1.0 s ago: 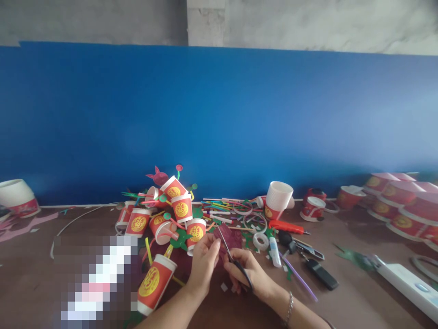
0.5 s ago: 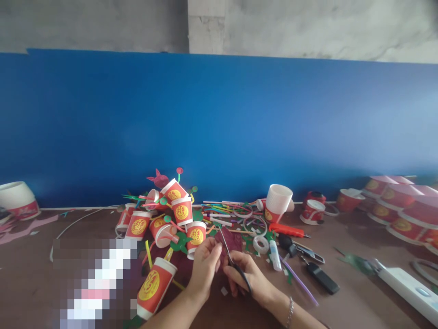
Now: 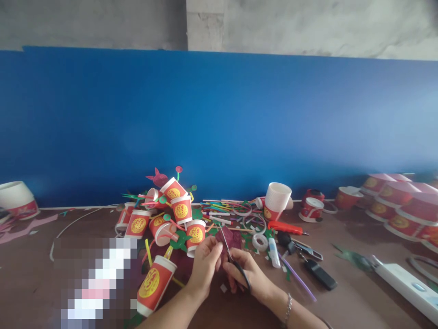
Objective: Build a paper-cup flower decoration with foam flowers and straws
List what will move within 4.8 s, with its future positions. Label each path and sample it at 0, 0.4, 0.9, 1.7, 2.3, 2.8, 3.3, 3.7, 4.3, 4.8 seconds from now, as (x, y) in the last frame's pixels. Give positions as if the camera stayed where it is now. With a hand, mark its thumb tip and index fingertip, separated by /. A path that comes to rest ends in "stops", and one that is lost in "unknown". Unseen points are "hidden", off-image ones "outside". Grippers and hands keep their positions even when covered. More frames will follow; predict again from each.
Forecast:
black-handled scissors: (231, 259) (231, 258) (231, 258) (232, 259) (232, 260) (233, 259) (240, 246) (246, 238) (241, 245) (242, 243)
left hand: (224, 242)/(220, 252) (224, 243)/(221, 252) (222, 241)/(218, 251) (220, 242)/(216, 250) (220, 244)/(219, 251) (220, 244)/(220, 251) (224, 245)/(222, 251) (228, 251)/(222, 251) (231, 249)/(229, 256) (233, 249)/(228, 255)
right hand: (221, 267)/(225, 271) (221, 265)/(226, 270) (221, 266)/(225, 270) (223, 267)/(227, 272) (224, 267)/(228, 274) (226, 269)/(230, 273) (230, 253)/(234, 251) (238, 241)/(242, 246) (231, 251)/(235, 253) (232, 247)/(236, 249)

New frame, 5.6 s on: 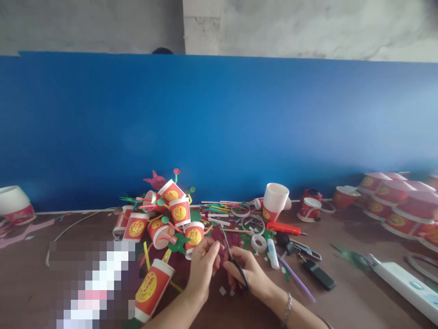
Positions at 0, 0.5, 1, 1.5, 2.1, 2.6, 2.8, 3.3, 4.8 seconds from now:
black-handled scissors: (231, 256) (231, 256) (230, 256) (231, 257) (231, 256) (231, 256) (231, 257) (231, 256) (239, 245)
left hand: (220, 239)/(220, 251) (223, 242)/(218, 255) (222, 242)/(217, 254) (222, 242)/(217, 254) (222, 244)/(217, 256) (221, 243)/(217, 253) (222, 243)/(216, 252) (221, 245)/(216, 253) (231, 250)/(227, 255)
right hand: (220, 266)/(227, 268) (222, 266)/(224, 269) (221, 266)/(225, 269) (221, 265)/(226, 269) (221, 265)/(228, 269) (222, 265)/(228, 268) (222, 265)/(229, 269) (222, 263)/(229, 268) (229, 248)/(233, 252)

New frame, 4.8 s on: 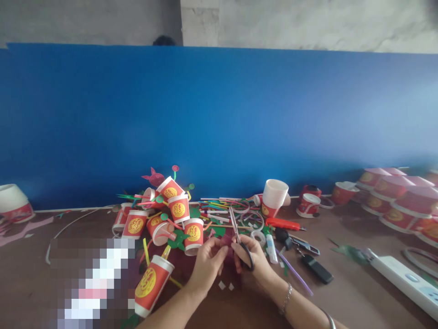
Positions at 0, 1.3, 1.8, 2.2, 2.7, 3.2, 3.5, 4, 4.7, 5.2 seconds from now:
black-handled scissors: (238, 240) (228, 257) (228, 256) stops
left hand: (230, 246)/(226, 251) (219, 236)/(217, 243) (219, 236)/(217, 243) (219, 236)/(217, 244) (220, 237)/(218, 246) (221, 239)/(219, 245) (222, 238)/(220, 245) (222, 240)/(220, 248) (221, 242)/(217, 248) (220, 243)/(218, 248)
right hand: (228, 244)/(232, 247) (217, 267)/(222, 267) (217, 265)/(224, 268) (218, 266)/(224, 267) (219, 264)/(223, 267) (220, 262)/(224, 267) (220, 262)/(226, 266) (221, 260)/(226, 264) (222, 260)/(227, 265) (223, 262)/(225, 267)

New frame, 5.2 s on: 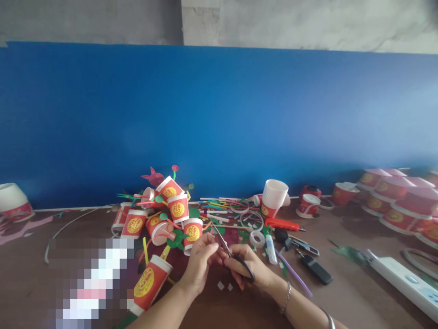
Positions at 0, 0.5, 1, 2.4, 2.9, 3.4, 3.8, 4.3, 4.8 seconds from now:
black-handled scissors: (231, 255) (234, 247) (235, 246) (228, 256) (234, 242) (244, 236) (233, 235) stops
large maroon foam sheet: (220, 254) (222, 253) (224, 255) (218, 254) (223, 253) (222, 251) (212, 254) (210, 254) (207, 257)
left hand: (219, 244)/(217, 248) (220, 247)/(219, 250) (228, 256)/(225, 260) (219, 238)/(216, 244) (222, 241)/(221, 245) (216, 258)/(223, 248) (221, 281)/(227, 263) (216, 276)/(225, 257) (218, 280)/(228, 252)
right hand: (222, 262)/(224, 268) (224, 251)/(229, 258) (226, 251)/(231, 257) (217, 264)/(222, 266) (225, 247)/(228, 252) (235, 237)/(236, 239) (238, 248)/(233, 237) (239, 251)/(230, 237) (241, 250)/(229, 234)

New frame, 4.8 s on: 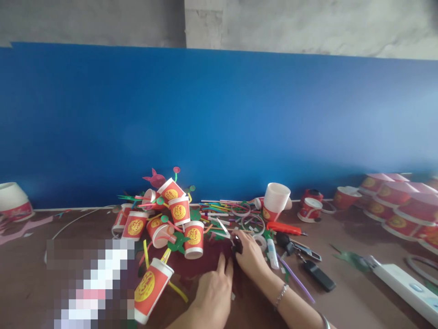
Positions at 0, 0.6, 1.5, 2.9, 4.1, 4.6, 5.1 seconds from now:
black-handled scissors: (231, 239) (229, 244) (237, 235) (230, 252) (233, 251) stops
small maroon foam piece: hidden hidden (229, 252) (215, 232) (218, 236) stops
left hand: (219, 284)/(229, 256) (218, 281)/(227, 257) (226, 275)/(227, 262) (213, 237)/(211, 252) (219, 240)/(216, 257) (221, 241)/(221, 257) (224, 243)/(223, 257)
right hand: (242, 254)/(230, 237) (238, 257)/(228, 242) (242, 249)/(235, 235) (222, 258)/(225, 265) (222, 257)/(230, 265) (222, 257)/(231, 265) (223, 255)/(231, 261)

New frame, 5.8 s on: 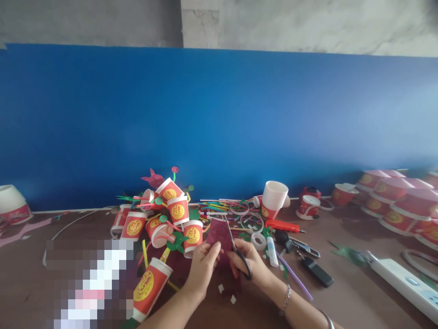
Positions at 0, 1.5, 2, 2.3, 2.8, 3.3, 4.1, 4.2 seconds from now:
left hand: (222, 241)/(221, 256) (221, 240)/(217, 255) (222, 241)/(214, 256) (222, 242)/(214, 255) (220, 242)/(209, 256) (223, 242)/(212, 262) (228, 246)/(227, 242) (230, 246)/(230, 241)

